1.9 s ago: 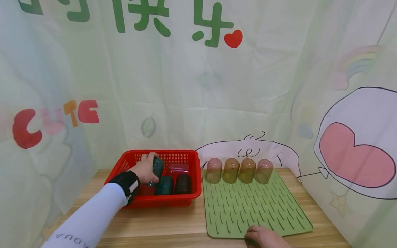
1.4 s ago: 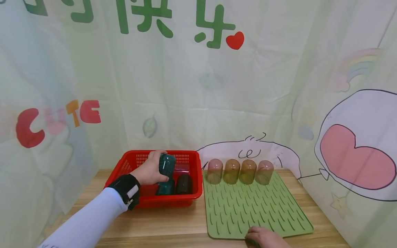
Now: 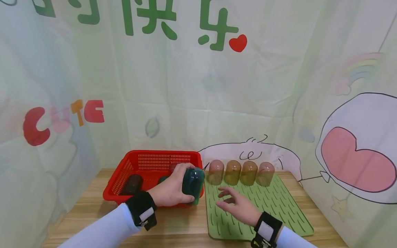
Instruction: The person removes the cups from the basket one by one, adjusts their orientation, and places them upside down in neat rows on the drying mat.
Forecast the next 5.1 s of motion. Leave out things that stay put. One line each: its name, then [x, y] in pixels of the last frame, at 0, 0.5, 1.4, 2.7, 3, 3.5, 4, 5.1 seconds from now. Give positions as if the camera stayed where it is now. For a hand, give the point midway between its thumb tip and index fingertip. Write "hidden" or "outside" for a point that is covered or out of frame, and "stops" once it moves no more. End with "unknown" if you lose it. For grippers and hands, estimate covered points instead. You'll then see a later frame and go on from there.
teal translucent cup: [193, 185] [198, 192] [204, 192] [223, 179] [222, 181] [218, 186] stops
left hand: [187, 182] [192, 188] [194, 188] [182, 207] stops
right hand: [209, 193] [195, 179] [198, 180] [217, 169] [216, 172] [212, 178] [211, 179] [215, 181]

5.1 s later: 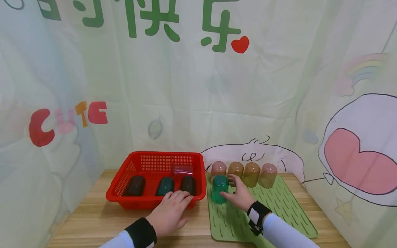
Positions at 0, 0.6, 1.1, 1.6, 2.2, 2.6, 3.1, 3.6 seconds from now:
left hand: [184, 209] [184, 208] [184, 208] [184, 208] [182, 198] [171, 178] [166, 172] [163, 176]
right hand: [218, 182] [235, 205] [245, 240] [246, 246] stops

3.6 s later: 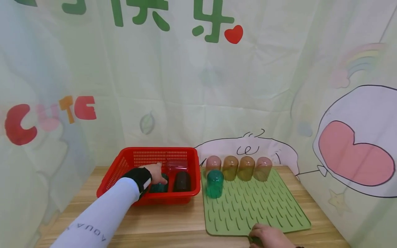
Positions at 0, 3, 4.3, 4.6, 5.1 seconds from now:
teal translucent cup: [160, 184] [166, 182] [179, 172] [184, 175] [194, 185]
left hand: [157, 173] [157, 183] [170, 167] [175, 172] [185, 181]

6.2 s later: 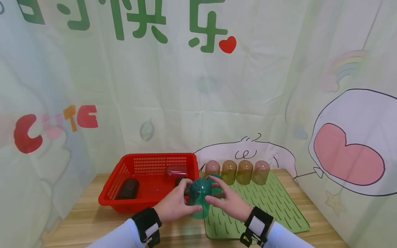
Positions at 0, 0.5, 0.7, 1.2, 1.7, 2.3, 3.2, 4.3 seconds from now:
teal translucent cup: [200, 198] [202, 200] [204, 199] [215, 191] [233, 179] [237, 179] [232, 187] [232, 187]
left hand: [191, 194] [193, 195] [193, 195] [186, 205] stops
right hand: [200, 184] [195, 187] [197, 186] [209, 179] [227, 168] [231, 171] [227, 178] [228, 178]

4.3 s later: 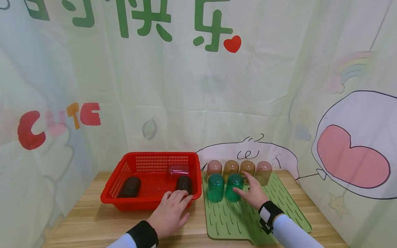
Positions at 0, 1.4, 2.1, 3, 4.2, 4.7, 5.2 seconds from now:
right hand: [230, 179] [244, 242] stops

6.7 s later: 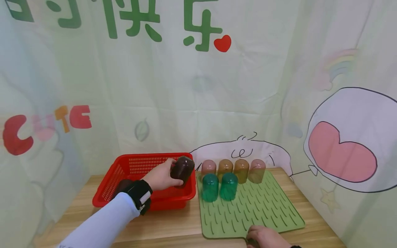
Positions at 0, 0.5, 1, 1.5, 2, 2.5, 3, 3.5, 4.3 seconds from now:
dark gray translucent cup: [182, 171] [190, 176] [197, 187] [199, 191] [200, 195] [202, 196] [202, 196] [215, 191] [246, 172]
left hand: [173, 172] [182, 178] [187, 187] [189, 192] [190, 195] [192, 196] [192, 197] [185, 204] [184, 205]

